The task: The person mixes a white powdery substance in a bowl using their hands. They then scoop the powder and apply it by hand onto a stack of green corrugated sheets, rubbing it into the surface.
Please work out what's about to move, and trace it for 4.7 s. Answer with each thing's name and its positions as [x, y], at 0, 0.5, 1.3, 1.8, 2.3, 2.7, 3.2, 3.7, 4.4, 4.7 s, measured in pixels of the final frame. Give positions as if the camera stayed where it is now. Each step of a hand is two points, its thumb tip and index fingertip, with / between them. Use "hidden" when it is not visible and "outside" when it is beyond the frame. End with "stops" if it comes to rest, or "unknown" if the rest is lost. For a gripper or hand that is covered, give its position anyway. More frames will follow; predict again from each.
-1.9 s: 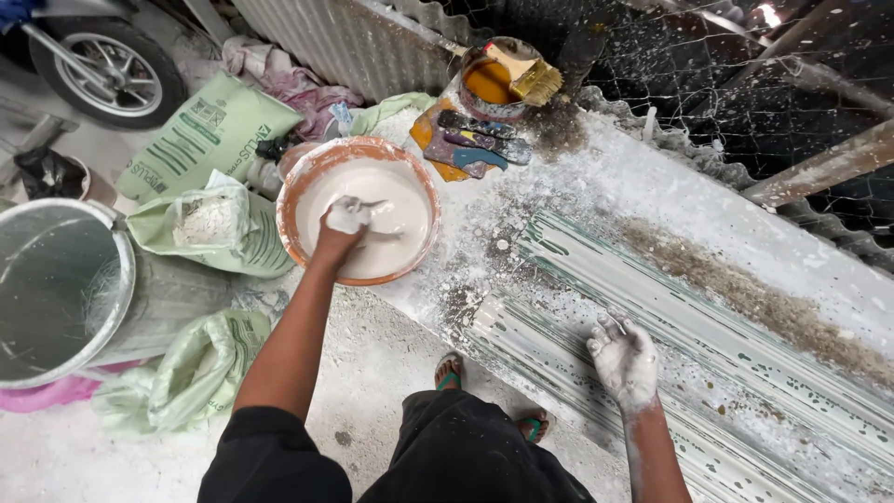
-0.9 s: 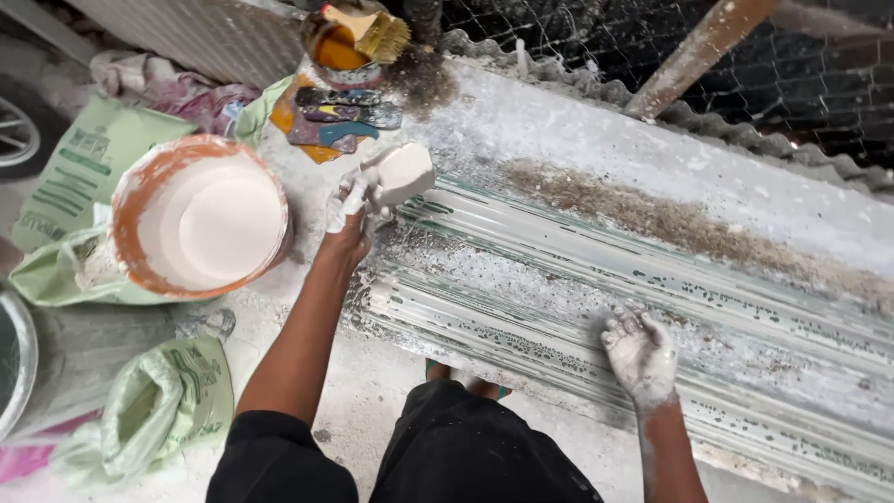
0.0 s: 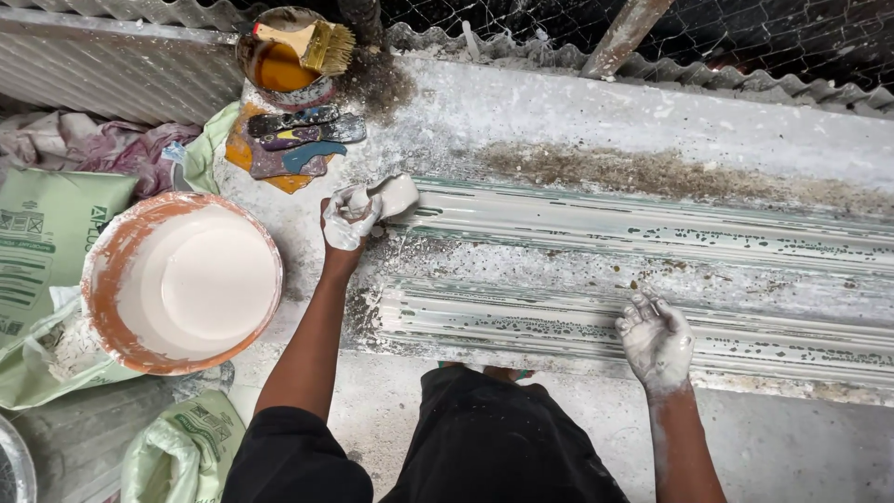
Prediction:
small plaster-coated plastic scoop: [390, 197] [436, 208] [776, 206] outside outside outside outside outside outside outside
left hand: [377, 201]/[357, 192] [428, 209]/[405, 195] [762, 198]/[762, 173] outside outside outside outside outside outside outside
right hand: [661, 301]/[649, 292] [668, 326]/[657, 314] outside outside outside outside outside outside outside outside

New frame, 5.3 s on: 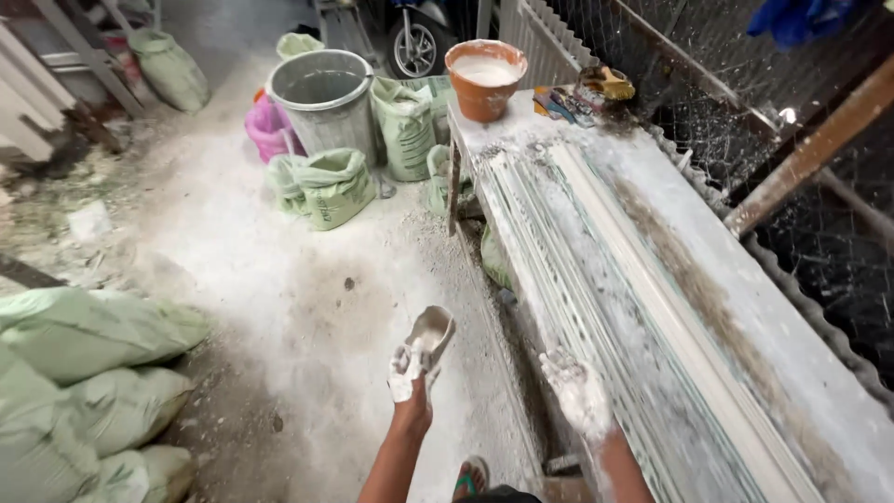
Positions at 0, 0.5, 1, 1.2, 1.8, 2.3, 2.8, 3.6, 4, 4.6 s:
small plaster-coated plastic scoop: [429, 334] [456, 172] [497, 78] [496, 105] [514, 128] [525, 90] [532, 141] [536, 161] [564, 195] [656, 350]
left hand: [421, 352]/[407, 343] [441, 182]/[437, 182] [500, 83]/[501, 68] [491, 105]/[507, 97] [504, 121]/[508, 123] [508, 72]/[515, 82] [525, 127]/[526, 134] [530, 158]/[539, 147] [562, 188]/[572, 176] [652, 336]/[668, 327]
right hand: [580, 359]/[559, 350] [549, 223]/[535, 222] [545, 208]/[535, 208] [548, 217]/[540, 214] [551, 245]/[545, 240] [548, 265]/[549, 256] [548, 290]/[550, 283] [537, 301]/[543, 294] [552, 340]/[558, 333] outside

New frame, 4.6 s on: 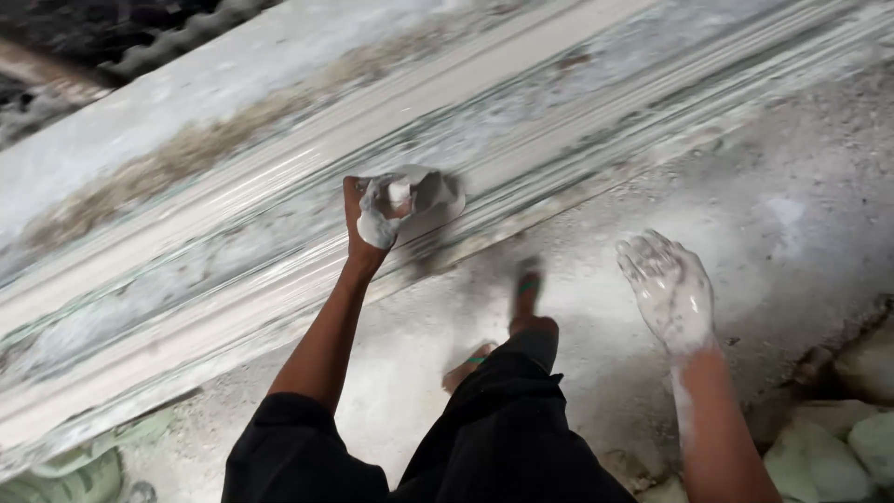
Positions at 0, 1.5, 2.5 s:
small plaster-coated plastic scoop: [426, 197] outside [647, 56]
left hand: [408, 201]/[393, 180] outside [661, 40]/[635, 27]
right hand: [672, 251]/[644, 237] [889, 11]/[882, 16] outside

